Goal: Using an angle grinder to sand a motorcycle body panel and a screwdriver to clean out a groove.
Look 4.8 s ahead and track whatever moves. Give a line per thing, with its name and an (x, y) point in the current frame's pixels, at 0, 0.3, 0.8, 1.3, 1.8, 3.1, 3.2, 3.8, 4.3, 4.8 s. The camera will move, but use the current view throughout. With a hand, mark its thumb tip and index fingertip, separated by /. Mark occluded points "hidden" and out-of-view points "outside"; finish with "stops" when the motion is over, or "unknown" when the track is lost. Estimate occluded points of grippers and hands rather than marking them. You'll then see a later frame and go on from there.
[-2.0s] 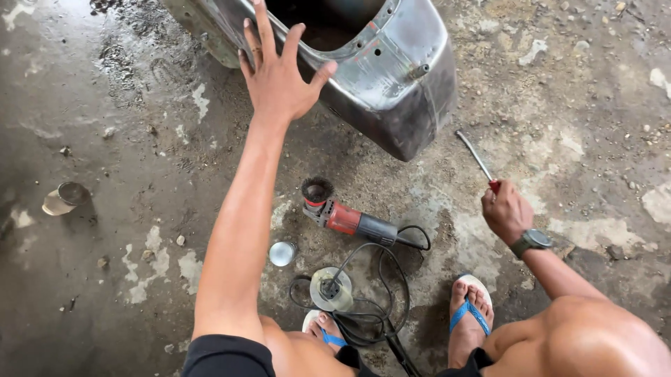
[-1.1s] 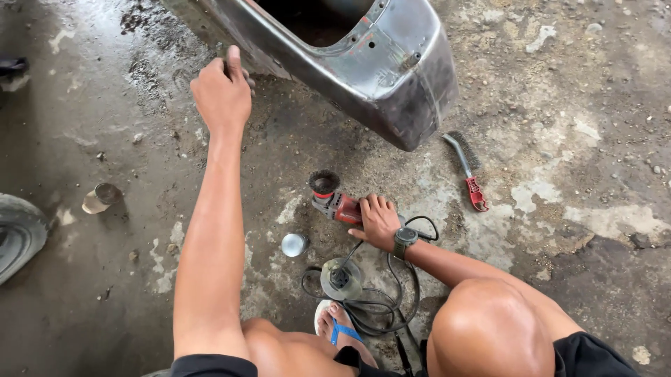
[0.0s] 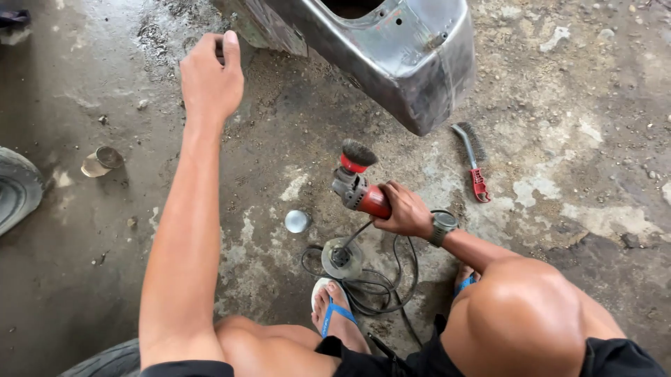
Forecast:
red and grey angle grinder with wire cup brush: (372, 200) (451, 162) outside (568, 7) (458, 54) (435, 55) (432, 58) (421, 54) (428, 61) (416, 59)
left hand: (231, 33)/(234, 49) (308, 74)/(293, 88) (423, 118)/(388, 119) (530, 86)/(521, 113) (442, 91)/(443, 135) (449, 103)/(436, 123) (447, 103)/(437, 125) (426, 88)/(419, 124) (428, 88)/(422, 123) (421, 92)/(417, 123)
right hand: (373, 219)/(377, 189) (436, 191)/(437, 163) (647, 77)/(614, 59) (523, 42)/(502, 47) (475, 77)/(458, 63) (465, 66)/(433, 64) (462, 67)/(433, 66) (449, 77)/(422, 105) (465, 93)/(435, 113) (447, 79)/(424, 105)

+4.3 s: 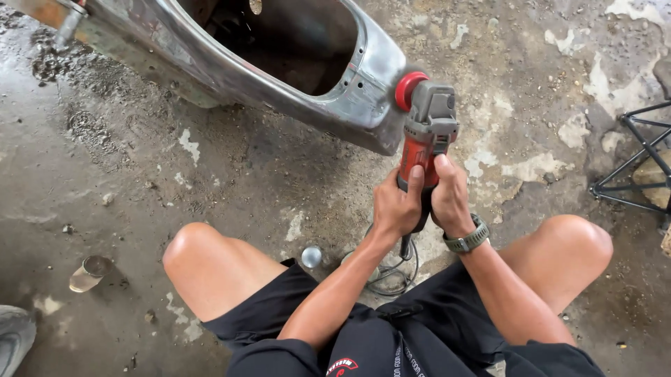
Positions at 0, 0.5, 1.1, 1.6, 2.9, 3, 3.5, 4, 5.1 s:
red and grey angle grinder with wire cup brush: (421, 154) (415, 158) (416, 162) (398, 150) (392, 153) (391, 153) (389, 150) (387, 149) (380, 147)
left hand: (424, 168)/(418, 181) (419, 171)/(415, 182) (422, 177)/(410, 182) (392, 170)/(400, 168) (385, 172)/(399, 187) (385, 172)/(398, 186) (381, 169)/(397, 185) (378, 169)/(394, 184) (370, 168)/(389, 182)
right hand: (441, 153)/(420, 166) (429, 150)/(415, 168) (434, 144)/(405, 145) (377, 156)/(390, 153) (375, 157)/(389, 161) (374, 157)/(388, 161) (370, 153)/(388, 159) (367, 152)/(385, 158) (360, 151)/(380, 154)

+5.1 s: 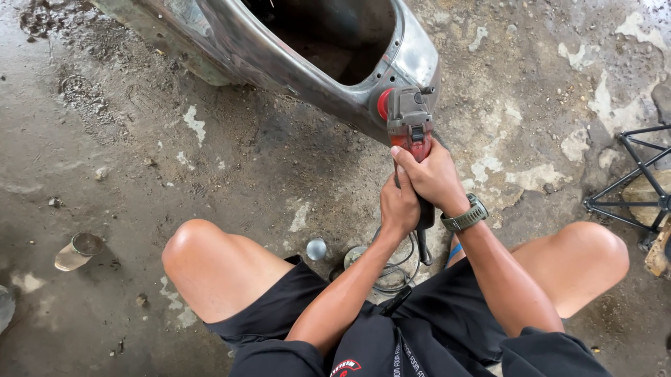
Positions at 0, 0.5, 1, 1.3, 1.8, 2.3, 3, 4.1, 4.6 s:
left hand: (401, 167)/(414, 182) (397, 170)/(411, 186) (396, 171)/(408, 190) (397, 171)/(408, 190) (396, 164)/(409, 184) (393, 161)/(407, 181) (392, 160)/(406, 178) stops
right hand: (393, 149)/(410, 153) (391, 153)/(408, 156) (390, 157)/(406, 159) (390, 155)/(405, 158) (388, 146)/(406, 154) (385, 145)/(403, 152) (382, 143)/(400, 150) stops

